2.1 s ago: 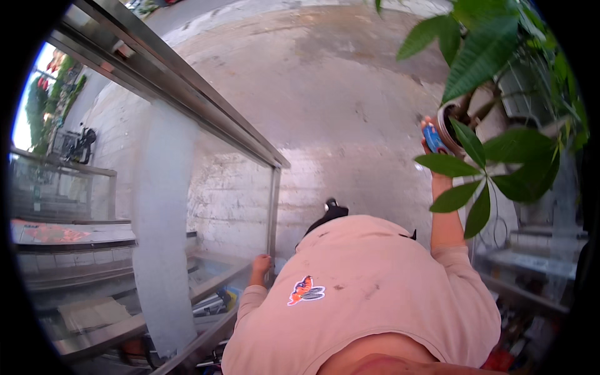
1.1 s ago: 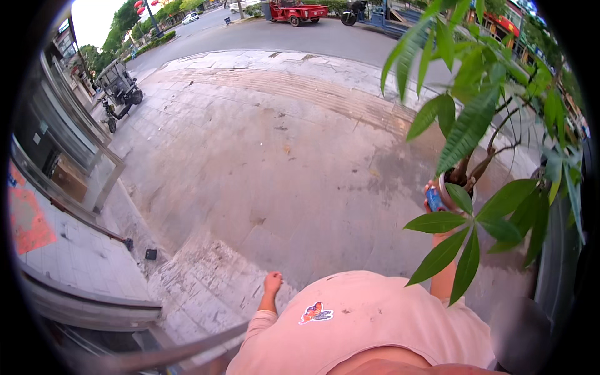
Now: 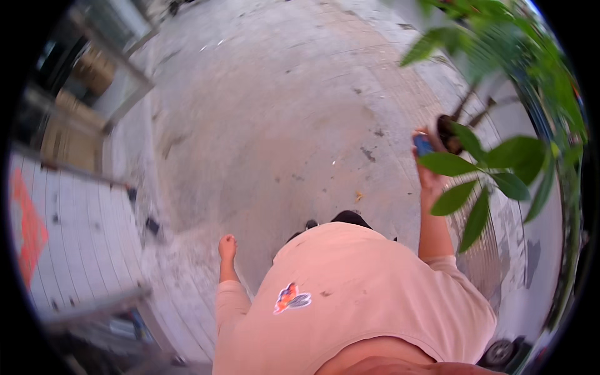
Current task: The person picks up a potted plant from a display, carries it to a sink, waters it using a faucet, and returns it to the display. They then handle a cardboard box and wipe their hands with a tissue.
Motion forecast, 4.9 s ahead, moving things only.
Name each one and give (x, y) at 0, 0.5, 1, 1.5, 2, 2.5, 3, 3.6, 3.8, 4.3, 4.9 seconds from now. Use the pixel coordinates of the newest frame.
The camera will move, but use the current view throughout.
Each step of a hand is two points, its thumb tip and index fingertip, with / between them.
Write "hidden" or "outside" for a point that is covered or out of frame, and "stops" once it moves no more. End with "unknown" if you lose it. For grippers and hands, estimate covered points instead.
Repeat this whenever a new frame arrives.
potted money tree with blue label: (444, 136) (316, 3) outside outside outside (148, 5) (122, 21) (97, 41) (93, 46) (79, 57) (65, 73)
left hand: (233, 236)/(234, 237) (219, 110)/(218, 115) (187, 92)/(186, 96) (175, 24)/(174, 26) (155, 55)/(156, 58) (142, 26)/(143, 26) (137, 53)/(138, 54) (103, 57)/(104, 58) (97, 57)/(98, 58) (90, 61)/(91, 62) (73, 73)/(72, 75)
right hand: (454, 148)/(431, 130) (326, 0)/(310, 1) outside outside outside (152, 0)/(148, 5) (124, 18)/(121, 23) (99, 38)/(97, 44) (93, 44)/(92, 49) (79, 55)/(77, 60) (64, 72)/(63, 77)

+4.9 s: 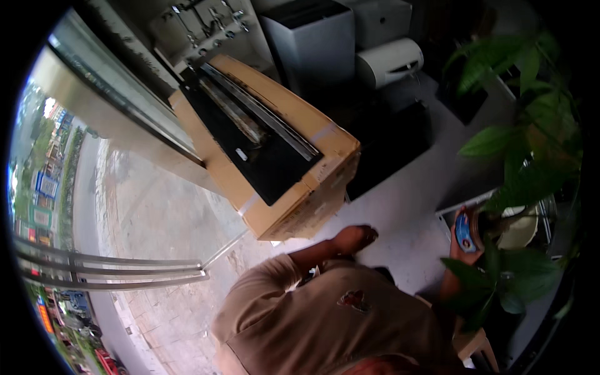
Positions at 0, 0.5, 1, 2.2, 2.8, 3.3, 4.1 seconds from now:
potted money tree with blue label: (476, 228) (483, 140) (465, 92) (441, 42) (394, 27) outside outside
left hand: (371, 241)/(376, 237) (404, 164)/(406, 158) (346, 112)/(345, 106) (313, 112)/(309, 109) (358, 24)/(351, 21) outside (239, 54)/(233, 51)
right hand: (488, 233)/(476, 206) (494, 140)/(476, 126) (475, 90)/(455, 82) (452, 39)/(432, 37) (404, 24)/(388, 26) outside outside

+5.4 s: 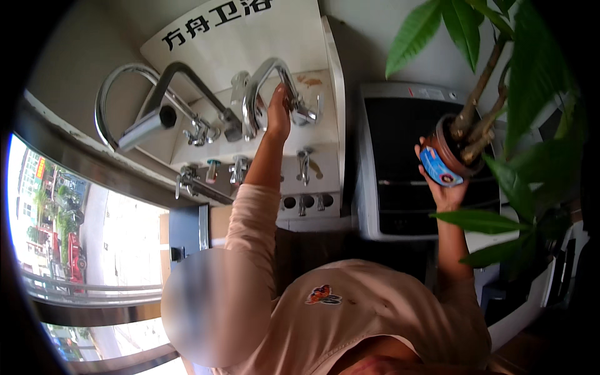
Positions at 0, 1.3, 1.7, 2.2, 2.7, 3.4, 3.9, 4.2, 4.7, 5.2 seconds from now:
potted money tree with blue label: (451, 152) (446, 134) (446, 135) (446, 138) (442, 127) (348, 12) (275, 35) (285, 43) (286, 70) (293, 84)
left hand: (280, 88)/(287, 81) (280, 198)/(285, 188) (218, 105)/(221, 98) (238, 127)/(239, 126) (260, 201)/(264, 192) outside (274, 15)/(270, 21) (281, 39)/(277, 32) (291, 65)/(289, 57) (282, 71)/(290, 66)
right hand: (467, 158)/(435, 138) (463, 134)/(436, 116) unknown

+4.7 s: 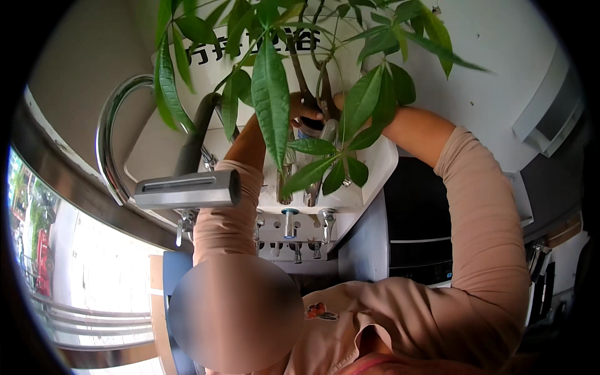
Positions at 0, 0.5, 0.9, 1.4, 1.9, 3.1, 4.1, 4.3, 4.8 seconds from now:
potted money tree with blue label: (314, 122) (315, 136) (317, 143) stops
left hand: (322, 118)/(314, 107) (306, 121)/(311, 114) (280, 131)/(280, 124) (255, 303)/(242, 289) (247, 374)/(236, 367) outside outside outside outside
right hand: (329, 111)/(323, 109) (347, 124)/(342, 121) (429, 174)/(427, 174) (376, 245)/(388, 247) (366, 276)/(364, 273) (367, 281)/(370, 275) (366, 286)/(369, 278) (359, 283)/(361, 275) outside

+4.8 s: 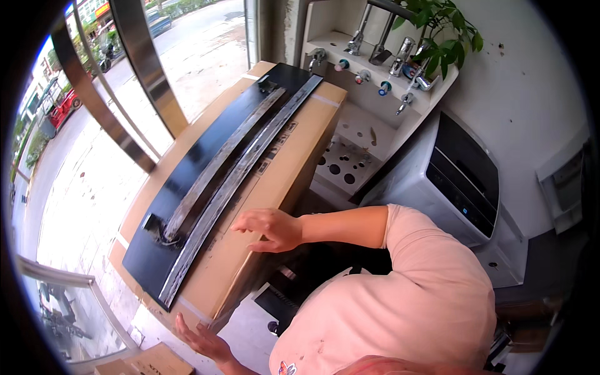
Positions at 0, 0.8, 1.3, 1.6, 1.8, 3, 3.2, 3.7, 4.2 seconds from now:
left hand: (196, 325)/(180, 316) outside outside outside outside unknown
right hand: (249, 247)/(237, 230) (184, 339)/(165, 326) (185, 338)/(174, 330) stops

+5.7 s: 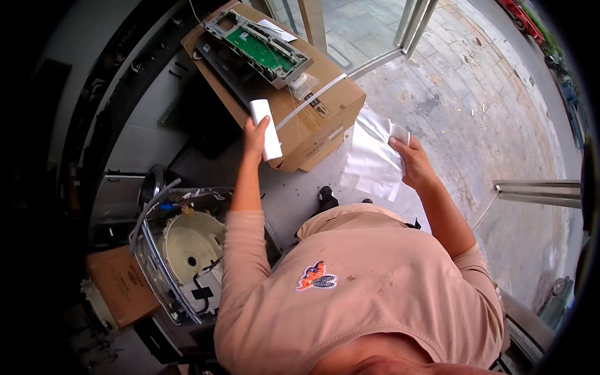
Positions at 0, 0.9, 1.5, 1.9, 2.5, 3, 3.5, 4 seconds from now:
white tissue roll: (266, 129) (277, 122) (277, 122) (277, 122) hidden hidden hidden hidden
white tissue sheet: (377, 156) (352, 142) (447, 154) (471, 134) (486, 83) (532, 95) (522, 68) (523, 85)
left hand: (268, 117)/(264, 118) (339, 119)/(349, 135) (444, 143)/(434, 151) (468, 115)/(469, 117) (486, 78)/(489, 79) (529, 84)/(529, 90) (522, 65)/(523, 69) (523, 83)/(520, 83)
right hand: (390, 141)/(383, 136) (397, 135)/(356, 140) (456, 163)/(428, 155) (485, 161)/(471, 141) (492, 102)/(496, 92) (532, 86)/(514, 73) (527, 93)/(520, 87) (524, 85)/(520, 82)

